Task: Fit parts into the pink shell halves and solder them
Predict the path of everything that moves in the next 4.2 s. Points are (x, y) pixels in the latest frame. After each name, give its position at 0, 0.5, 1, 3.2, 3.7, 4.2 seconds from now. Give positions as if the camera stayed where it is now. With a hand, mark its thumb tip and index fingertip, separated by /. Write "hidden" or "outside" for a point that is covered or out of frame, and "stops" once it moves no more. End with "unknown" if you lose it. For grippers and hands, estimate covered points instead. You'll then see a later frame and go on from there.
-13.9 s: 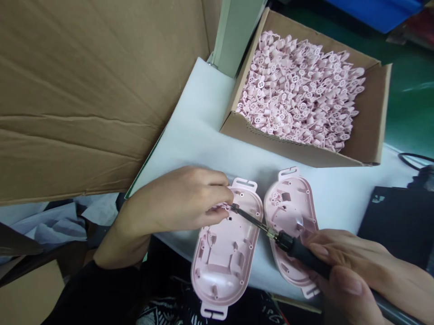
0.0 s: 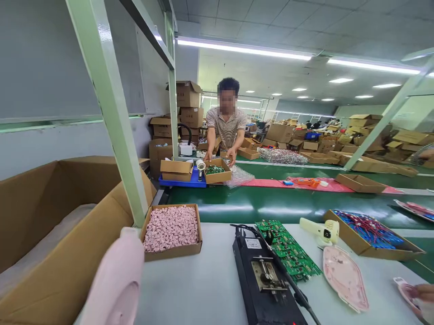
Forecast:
pink shell half: hidden hidden outside (171, 288) (171, 288) hidden
pink shell half: hidden (219, 301) (223, 321) (219, 314) stops

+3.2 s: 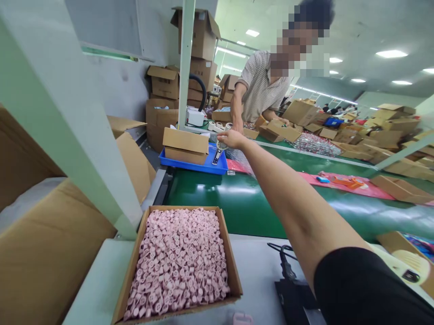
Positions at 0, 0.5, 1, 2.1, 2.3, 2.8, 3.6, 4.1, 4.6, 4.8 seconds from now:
pink shell half: (174, 323) (174, 323) hidden outside stops
right hand: (216, 139)/(218, 137) (217, 137)/(218, 135) (287, 234)/(272, 237) (202, 254)/(203, 238) (197, 251)/(200, 240) (200, 238)/(196, 232) (193, 254)/(196, 249) (203, 243)/(191, 240) (201, 253)/(197, 249) (202, 247)/(193, 241)

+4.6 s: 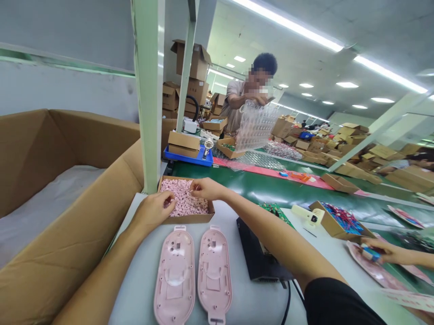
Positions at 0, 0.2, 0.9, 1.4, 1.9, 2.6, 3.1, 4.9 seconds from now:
small pink plastic part: hidden hidden (179, 200) (180, 201) (177, 197) (187, 238) (186, 246) (177, 241)
small pink plastic part: hidden hidden (185, 192) (184, 196) (183, 198) (215, 243) (215, 241) (212, 239)
left hand: (175, 200)/(174, 201) (174, 199)/(178, 197) (184, 201)/(184, 196) (180, 201)/(183, 203) (176, 196)/(179, 198) (188, 239)/(188, 239) (185, 249)/(185, 249) (179, 243)/(174, 245)
right hand: (195, 193)/(193, 192) (196, 188)/(191, 187) (185, 195)/(183, 193) (184, 197)/(179, 200) (186, 204)/(181, 202) (220, 244)/(215, 245) (218, 242)/(215, 244) (240, 284)/(232, 278)

